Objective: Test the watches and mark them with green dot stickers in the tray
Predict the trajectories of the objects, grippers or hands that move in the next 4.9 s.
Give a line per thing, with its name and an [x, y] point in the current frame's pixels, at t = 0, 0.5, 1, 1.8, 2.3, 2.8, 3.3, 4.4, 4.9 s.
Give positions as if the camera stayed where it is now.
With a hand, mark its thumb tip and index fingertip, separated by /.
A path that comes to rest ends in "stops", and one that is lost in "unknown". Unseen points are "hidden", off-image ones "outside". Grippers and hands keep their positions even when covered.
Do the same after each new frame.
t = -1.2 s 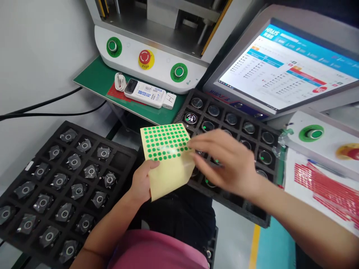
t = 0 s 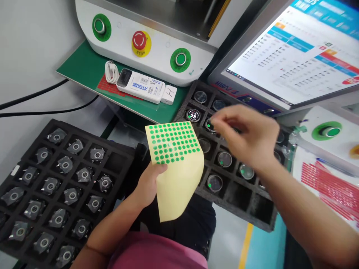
yellow sheet of green dot stickers: [174, 168] [177, 167] [179, 165] [193, 186] [201, 232] [199, 244] [203, 241] [229, 183] [223, 194]
right hand: [209, 121]/[211, 125] [197, 99]/[197, 100] [200, 147]/[199, 149] [213, 183]/[210, 186] [231, 213]/[225, 211] [254, 232]/[220, 219] [247, 228]/[231, 222] [259, 205]/[265, 211] [236, 202]/[237, 209]

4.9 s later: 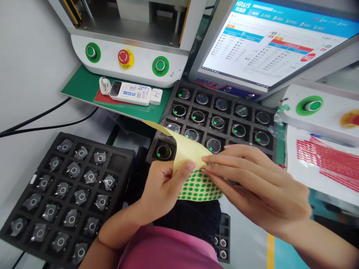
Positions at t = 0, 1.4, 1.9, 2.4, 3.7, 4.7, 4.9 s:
yellow sheet of green dot stickers: [191, 163] [184, 161] [193, 173] [198, 163] [192, 166] [197, 156] [199, 161]
left hand: [204, 162]/[174, 189] [191, 164]/[188, 151] [204, 170]/[203, 161] [203, 170]/[199, 159] [205, 166]/[211, 151] [207, 156]/[195, 144] [211, 161]/[195, 147]
right hand: [207, 171]/[204, 174] [206, 159]/[204, 163] [207, 175]/[207, 178] [229, 103]/[234, 109] [214, 170]/[213, 172] [232, 109]/[242, 111] [240, 104]/[249, 104]

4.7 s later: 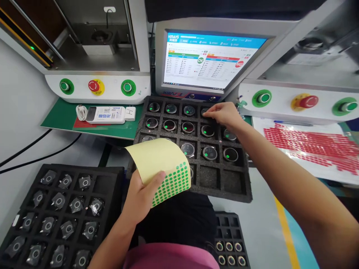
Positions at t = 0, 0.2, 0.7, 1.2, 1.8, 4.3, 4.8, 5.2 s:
yellow sheet of green dot stickers: [163, 168] [162, 171] [165, 177] [168, 179] [171, 176] [170, 131] stops
round black watch: [100, 36] [100, 36] [100, 36] [100, 36] [100, 36] hidden [91, 19] [134, 141]
left hand: [167, 168]/[163, 156] [169, 172]/[163, 159] [167, 178]/[169, 162] [168, 179]/[173, 168] [173, 175]/[168, 159] unknown
right hand: [200, 115]/[208, 116] [204, 110]/[211, 109] [179, 180]/[176, 182] [183, 181]/[185, 187] [204, 149]/[206, 152] unknown

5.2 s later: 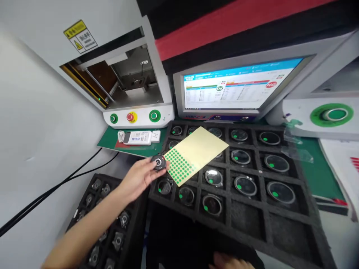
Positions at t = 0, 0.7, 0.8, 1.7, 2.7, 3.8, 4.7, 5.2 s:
round black watch: [158, 162] [211, 236] [208, 235] [210, 241] [211, 234] [218, 235] [218, 239] [230, 229]
left hand: [160, 160]/[166, 159] [202, 231]/[214, 225] [201, 230]/[213, 225] [206, 238]/[218, 236] [208, 237]/[222, 232] [211, 239]/[226, 230] [211, 240]/[228, 232] [215, 227]/[234, 218]

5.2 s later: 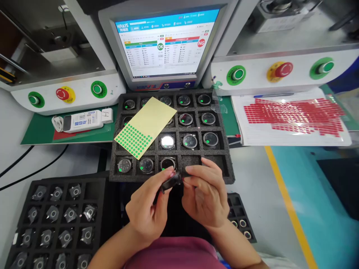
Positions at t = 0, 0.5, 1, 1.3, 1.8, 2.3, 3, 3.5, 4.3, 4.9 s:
yellow sheet of green dot stickers: [145, 127] [145, 127] [145, 127] [145, 127] [145, 127] [145, 127] [149, 125] [150, 125] [163, 173] [144, 170]
round black watch: [172, 181] [142, 149] [155, 163] [163, 166] [166, 173] [189, 164] stops
clear protective film: hidden hidden hidden [185, 170] [165, 177] hidden hidden hidden hidden hidden
left hand: [163, 185]/[173, 170] [144, 152]/[140, 144] [154, 163]/[153, 156] [159, 165]/[163, 163] [170, 179]/[167, 167] [186, 169]/[192, 168] [136, 136]/[128, 127] [138, 138]/[130, 129] [167, 185]/[178, 173] [142, 174]/[144, 156]
right hand: [189, 180]/[183, 181] [227, 155]/[228, 160] [224, 104]/[238, 96] [191, 167]/[203, 135] [170, 174]/[176, 150] [241, 159]/[269, 153] [233, 165]/[256, 157] [218, 172]/[241, 162] [188, 177]/[205, 163] [202, 168]/[220, 155]

